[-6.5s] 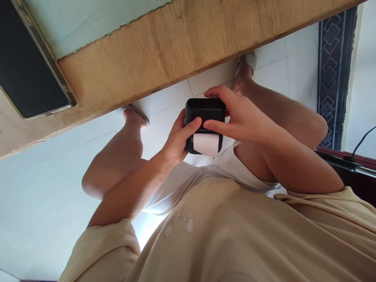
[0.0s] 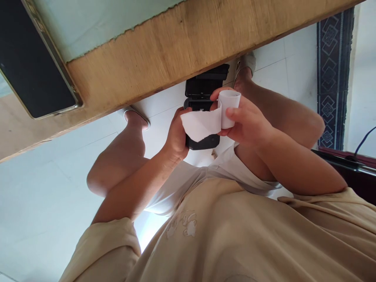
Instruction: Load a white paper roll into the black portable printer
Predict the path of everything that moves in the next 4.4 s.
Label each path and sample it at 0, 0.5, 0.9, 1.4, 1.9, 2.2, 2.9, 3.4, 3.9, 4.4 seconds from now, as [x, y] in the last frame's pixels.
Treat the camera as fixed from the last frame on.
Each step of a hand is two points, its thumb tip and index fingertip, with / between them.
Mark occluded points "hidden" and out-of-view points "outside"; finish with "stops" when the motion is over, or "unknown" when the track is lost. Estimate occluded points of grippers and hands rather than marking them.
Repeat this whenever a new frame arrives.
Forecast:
black portable printer: [203, 111] [203, 113] [203, 114] [200, 112] [198, 112] [200, 112] [207, 119] [206, 120] [208, 116] [220, 120]
white paper roll with narrow core: [228, 110] [230, 117] [228, 113] [218, 131] [214, 130] [222, 123] [212, 117] [207, 119] [207, 125] [220, 134]
right hand: [222, 110]/[214, 101] [219, 133]/[216, 113] [224, 106]/[212, 105] [212, 133]/[209, 123] [209, 131]/[200, 124] [213, 129]/[214, 115] [217, 120]/[216, 117] [209, 122]/[215, 123] [214, 132]/[215, 132] unknown

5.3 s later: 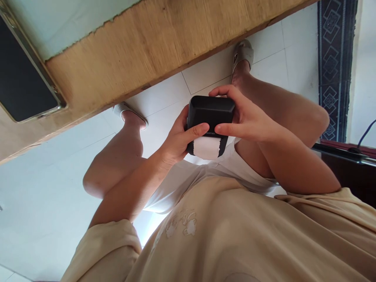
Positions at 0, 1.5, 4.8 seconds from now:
white paper roll with narrow core: [207, 146] [206, 122] hidden
left hand: [209, 120]/[207, 110] [194, 104]/[197, 111] unknown
right hand: [212, 131]/[208, 99] [229, 88]/[239, 83] unknown

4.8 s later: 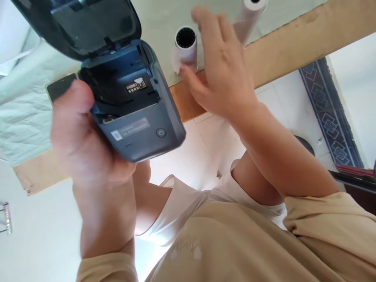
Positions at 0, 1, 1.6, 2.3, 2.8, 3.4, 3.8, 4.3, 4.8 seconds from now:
black portable printer: [126, 90] [137, 109] [134, 105] [141, 107] [144, 119] [148, 128] [149, 114] [143, 117] [150, 109]
white paper roll with wide core: [186, 49] [135, 89] [140, 130] [152, 125] [162, 143] [163, 155] [164, 145] [156, 150] [158, 121]
left hand: [74, 79]/[114, 43] [111, 104]/[135, 108] [128, 114]/[123, 99] [160, 146]/[115, 82] [156, 149]/[116, 86] [143, 126]/[134, 101] [104, 105]/[129, 109] [104, 105]/[140, 102] [114, 108]/[144, 106]
right hand: [191, 69]/[187, 13] [147, 117]/[138, 86] [140, 149]/[149, 145] [176, 54]/outside [160, 60]/[147, 44] [149, 134]/[138, 98] [150, 120]/[141, 68] [151, 139]/[128, 70] unknown

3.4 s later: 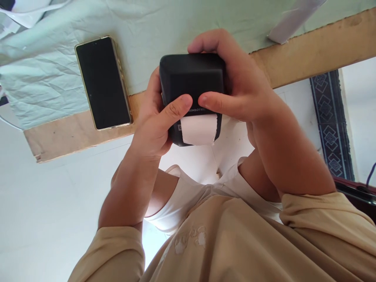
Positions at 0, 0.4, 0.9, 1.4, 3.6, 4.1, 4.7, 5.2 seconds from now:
black portable printer: [193, 96] [198, 82] [191, 84] [197, 77] [176, 62] [178, 58] [188, 59] [185, 61]
white paper roll with wide core: [199, 128] [201, 118] [192, 122] [198, 93] [232, 40] stops
white paper roll with narrow core: [294, 20] [294, 20] [294, 20] hidden [290, 17] outside [201, 53] [186, 83]
left hand: [195, 90]/[181, 67] [153, 65]/[178, 73] [150, 66]/[188, 68] [167, 67]/[190, 74] [139, 57]/[176, 63] [141, 61]/[178, 64] [156, 59]/[182, 73] [162, 67]/[179, 71]
right hand: [199, 99]/[189, 63] [215, 79]/[205, 28] [213, 99]/[194, 27] unknown

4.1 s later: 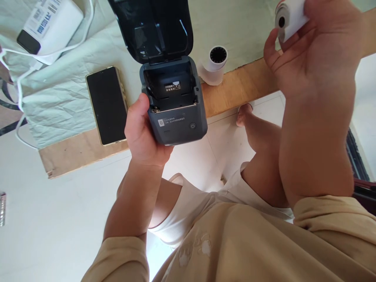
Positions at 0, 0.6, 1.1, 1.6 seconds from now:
black portable printer: [170, 82] [179, 82] [176, 85] [181, 89]
white paper roll with narrow core: [291, 18] [190, 75] [176, 103] [184, 111]
left hand: [140, 88]/[171, 87] [152, 86]/[174, 93] [156, 92]/[172, 93] [184, 121]/[162, 76]
right hand: [301, 6]/outside [185, 84]/[181, 68] [185, 103]/[179, 111] [200, 61]/[185, 29]

